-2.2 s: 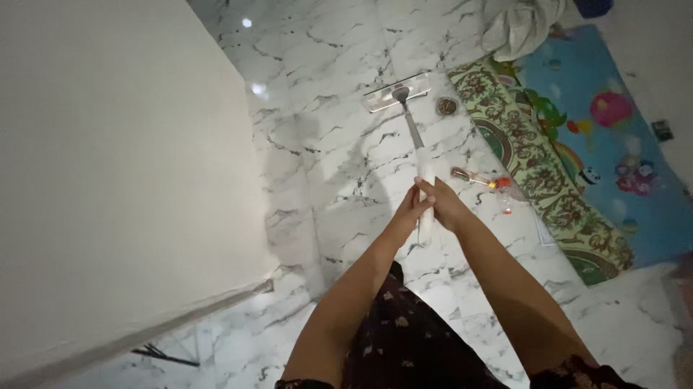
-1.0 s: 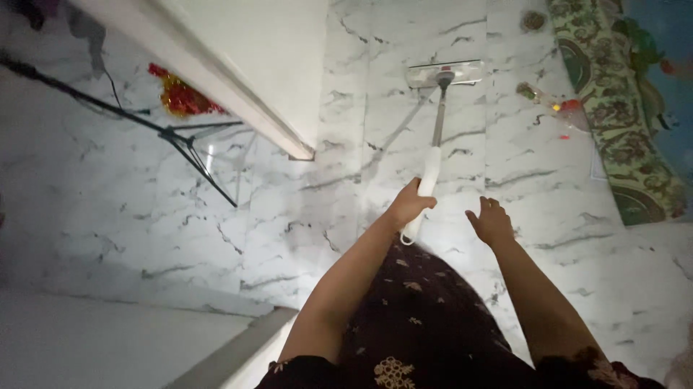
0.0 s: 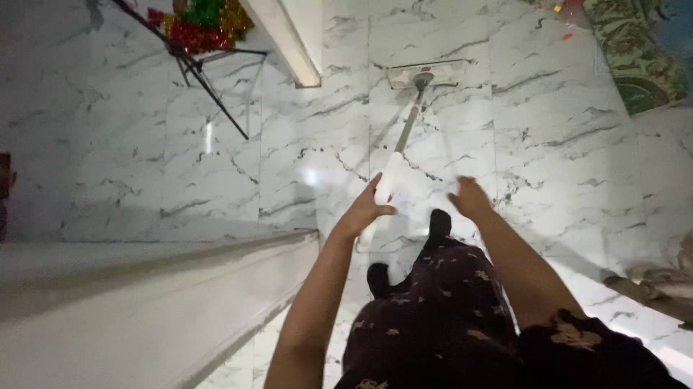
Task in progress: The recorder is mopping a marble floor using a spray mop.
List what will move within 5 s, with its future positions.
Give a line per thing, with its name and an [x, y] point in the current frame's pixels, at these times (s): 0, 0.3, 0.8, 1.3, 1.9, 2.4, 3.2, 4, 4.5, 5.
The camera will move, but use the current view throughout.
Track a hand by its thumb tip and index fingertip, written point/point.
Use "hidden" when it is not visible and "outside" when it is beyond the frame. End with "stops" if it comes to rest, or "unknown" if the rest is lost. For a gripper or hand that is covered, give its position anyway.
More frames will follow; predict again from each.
white and gray spray mop: [401, 147] [384, 179] [492, 199] [661, 232] outside outside [584, 213] [541, 228] [620, 130] [612, 120]
left hand: [396, 212]/[390, 182] [359, 258]/[366, 211] [443, 278]/[465, 227] [583, 275]/[626, 245] [672, 173]/outside [680, 196]/outside [542, 266]/[548, 231] [532, 293]/[522, 233] [616, 177]/[597, 137] [609, 163]/[587, 143]
right hand: [449, 195]/[460, 175] [376, 200]/[372, 175] [461, 216]/[468, 213] [604, 237]/[611, 238] [680, 203]/outside [687, 230]/outside [534, 220]/[538, 202] [535, 243]/[530, 231] [624, 205]/[609, 202] [586, 183]/[609, 171]

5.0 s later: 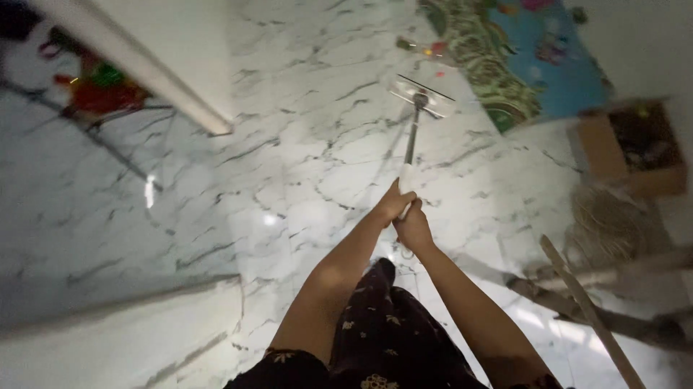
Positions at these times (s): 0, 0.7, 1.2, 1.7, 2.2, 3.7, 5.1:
white and gray spray mop: [409, 159] [246, 272] [213, 219] [220, 129] [224, 53] outside outside
left hand: [415, 196]/[406, 178] [274, 305]/[270, 279] [229, 261]/[231, 244] [244, 136]/[246, 133] [242, 64]/[244, 76] outside outside
right hand: [393, 218]/[414, 203] [275, 337]/[285, 302] [236, 277]/[241, 260] [235, 177]/[243, 169] [224, 90]/[227, 87] outside outside

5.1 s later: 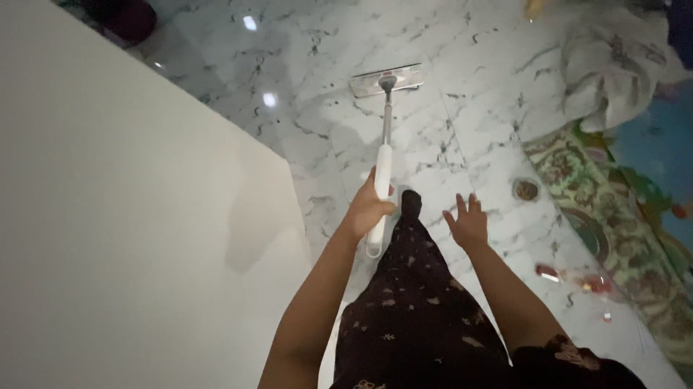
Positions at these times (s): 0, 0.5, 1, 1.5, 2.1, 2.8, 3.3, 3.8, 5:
white and gray spray mop: [386, 146] [395, 24] outside outside outside outside outside outside [502, 358]
left hand: [392, 207]/[382, 163] [401, 71]/[396, 51] [414, 41]/[421, 4] outside outside [498, 25]/[510, 4] [515, 16]/outside [398, 4]/outside [471, 327]/[508, 362]
right hand: [443, 212]/[459, 192] [466, 126]/[483, 110] [472, 65]/[490, 53] [510, 6]/[530, 6] [526, 38]/[543, 42] [510, 100]/[525, 97] [526, 96]/[544, 91] [446, 59]/[485, 33] [504, 348]/[499, 361]

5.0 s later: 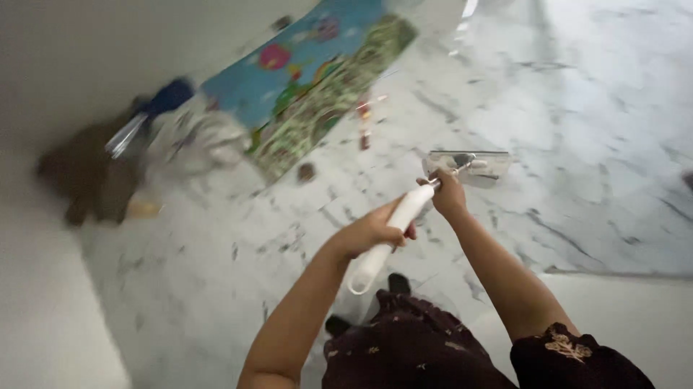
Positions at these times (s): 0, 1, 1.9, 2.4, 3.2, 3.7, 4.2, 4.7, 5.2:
white and gray spray mop: [424, 191] [600, 130] outside outside outside outside outside outside outside
left hand: [404, 240]/[421, 199] [594, 142]/[613, 122] outside outside outside outside outside outside outside
right hand: [421, 181]/[432, 181] [593, 123]/[591, 133] outside outside outside outside outside outside outside

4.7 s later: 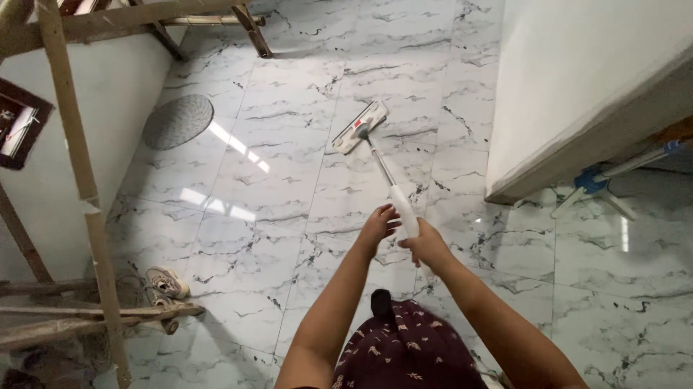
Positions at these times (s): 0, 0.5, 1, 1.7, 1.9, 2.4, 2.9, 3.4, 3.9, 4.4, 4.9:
white and gray spray mop: [392, 185] [415, 119] [462, 67] outside outside outside outside outside outside outside outside
left hand: [390, 208]/[395, 207] [408, 143]/[408, 144] [492, 68]/[453, 76] [360, 90]/[352, 98] [346, 66]/[337, 73] [340, 21]/[335, 29] outside outside outside outside outside
right hand: [400, 242]/[407, 225] [430, 167]/[433, 163] [492, 105]/[495, 104] [420, 21]/[423, 20] outside outside outside outside outside outside outside

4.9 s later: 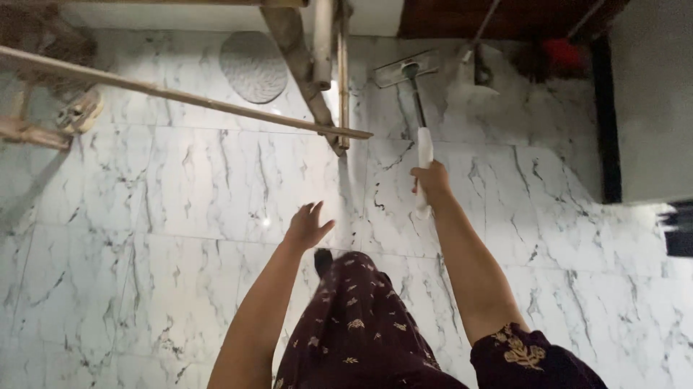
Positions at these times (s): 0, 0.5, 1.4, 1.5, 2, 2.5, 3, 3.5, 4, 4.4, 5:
white and gray spray mop: [422, 129] [421, 198] [414, 323] [436, 326] outside [634, 285] [680, 209] outside [657, 259] [572, 308] [379, 335]
left hand: [335, 223]/[320, 201] [321, 267]/[309, 245] [430, 322]/[418, 300] [456, 331]/[442, 309] outside/[585, 371] [528, 298]/[510, 279] [563, 207]/[550, 201] [565, 212]/[553, 205] [590, 253]/[582, 247] [553, 277]/[555, 276] [367, 319]/[375, 310]
right hand: [410, 172]/[414, 170] [411, 250]/[417, 242] outside/[406, 388] outside outside [603, 318]/[604, 312] [653, 242]/[645, 245] outside [633, 298]/[625, 302] outside/[606, 386] outside/[419, 373]

